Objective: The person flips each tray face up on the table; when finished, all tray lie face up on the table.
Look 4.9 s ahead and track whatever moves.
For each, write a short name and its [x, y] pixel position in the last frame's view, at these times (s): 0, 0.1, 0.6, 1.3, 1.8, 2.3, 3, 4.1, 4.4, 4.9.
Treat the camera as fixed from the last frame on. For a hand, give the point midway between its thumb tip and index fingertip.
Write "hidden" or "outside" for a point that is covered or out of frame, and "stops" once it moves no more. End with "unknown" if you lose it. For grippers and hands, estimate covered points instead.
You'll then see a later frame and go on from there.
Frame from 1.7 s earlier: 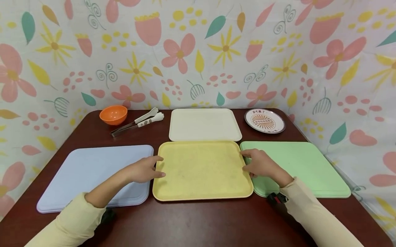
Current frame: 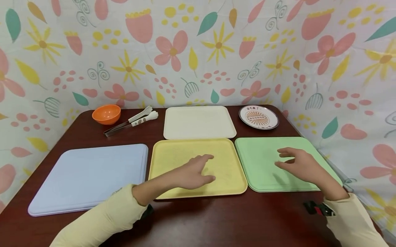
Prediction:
green plastic tray: [286, 163] [286, 163] [286, 163] [286, 163] [286, 163] [286, 163] [287, 162] [287, 160] [280, 156] [275, 152]
left hand: [221, 166] [226, 166] [250, 168] [270, 173] [273, 174] [273, 172] [271, 165] [261, 156] [253, 148] [254, 140]
right hand: [282, 157] [286, 157] [309, 156] [323, 161] [324, 162] [325, 163] [324, 163] [324, 159] [317, 160] [310, 157]

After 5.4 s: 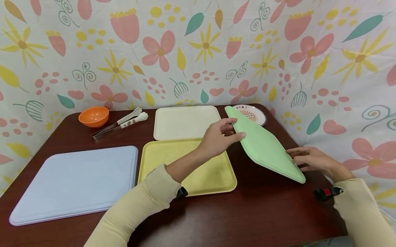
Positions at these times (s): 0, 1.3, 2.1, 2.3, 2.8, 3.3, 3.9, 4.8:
green plastic tray: [264, 144] [266, 137] [271, 134] [271, 134] [275, 135] [276, 136] [277, 135] [287, 133]
left hand: [247, 127] [271, 99] [288, 90] [293, 90] [301, 90] [302, 89] [289, 94] [261, 158]
right hand: [295, 155] [282, 161] [278, 163] [274, 162] [303, 129] [305, 116] [298, 112] [326, 111]

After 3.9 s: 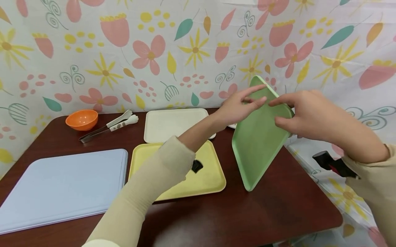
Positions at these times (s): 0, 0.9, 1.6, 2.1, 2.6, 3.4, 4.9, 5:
green plastic tray: [261, 133] [271, 132] [280, 135] [282, 135] [286, 138] [283, 139] [265, 157] [264, 158]
left hand: [272, 96] [249, 158] [249, 159] [247, 157] [245, 154] [239, 148] [233, 162] [234, 166]
right hand: [280, 113] [305, 111] [324, 116] [333, 115] [342, 121] [340, 132] [308, 158] [306, 159]

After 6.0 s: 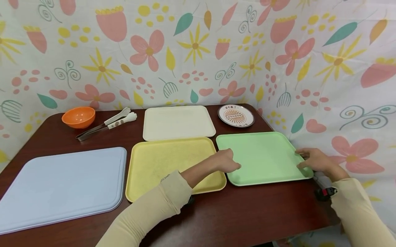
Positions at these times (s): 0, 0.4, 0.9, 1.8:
left hand: [241, 166] [233, 158] [215, 154] [177, 157]

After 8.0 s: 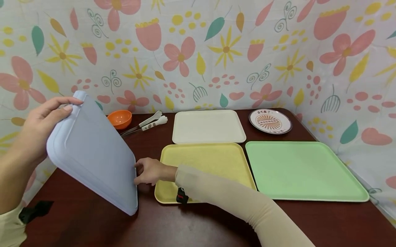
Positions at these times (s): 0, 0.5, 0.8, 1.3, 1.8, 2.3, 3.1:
light blue plastic tray: [96, 154] [107, 151] [113, 151] [121, 151] [126, 155] [129, 158] hidden
left hand: [84, 106] [99, 99] [110, 95] [118, 97] [136, 114] [119, 146] unknown
right hand: [140, 175] [137, 148] [121, 120] [113, 109] [131, 116] [157, 126] unknown

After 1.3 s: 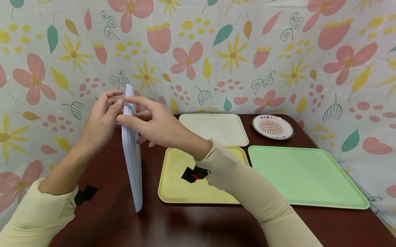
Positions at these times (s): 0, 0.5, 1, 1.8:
light blue plastic tray: [132, 149] [136, 153] [137, 157] hidden
left hand: [131, 97] [147, 114] [126, 145] unknown
right hand: [128, 108] [143, 116] [166, 127] unknown

